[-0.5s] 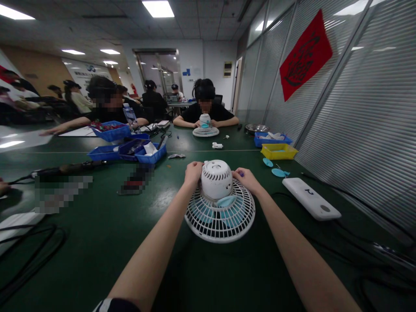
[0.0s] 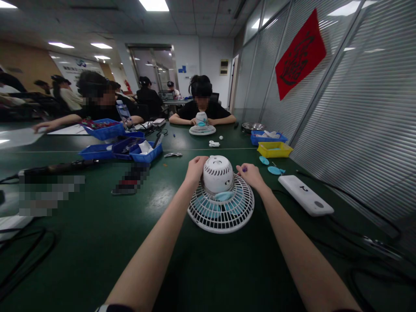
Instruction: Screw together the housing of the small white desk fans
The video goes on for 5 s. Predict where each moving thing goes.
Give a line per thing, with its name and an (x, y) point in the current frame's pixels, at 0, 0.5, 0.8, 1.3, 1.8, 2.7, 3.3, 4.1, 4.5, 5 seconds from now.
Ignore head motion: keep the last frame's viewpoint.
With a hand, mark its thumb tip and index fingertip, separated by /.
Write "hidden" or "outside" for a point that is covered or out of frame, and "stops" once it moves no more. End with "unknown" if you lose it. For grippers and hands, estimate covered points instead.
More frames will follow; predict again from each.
purple-handled screwdriver: (244, 169) (245, 173) (247, 173) (249, 172) (255, 141) (240, 134) stops
left hand: (206, 159)/(211, 160) (205, 161)/(212, 158) (217, 165)/(211, 158) (234, 178)/(212, 159) stops
right hand: (236, 169)/(239, 175) (237, 173)/(242, 180) (235, 177)/(243, 181) (239, 177)/(244, 178) (237, 138)/(233, 146) (228, 143)/(230, 150) (228, 143)/(229, 150) (226, 142)/(227, 153) stops

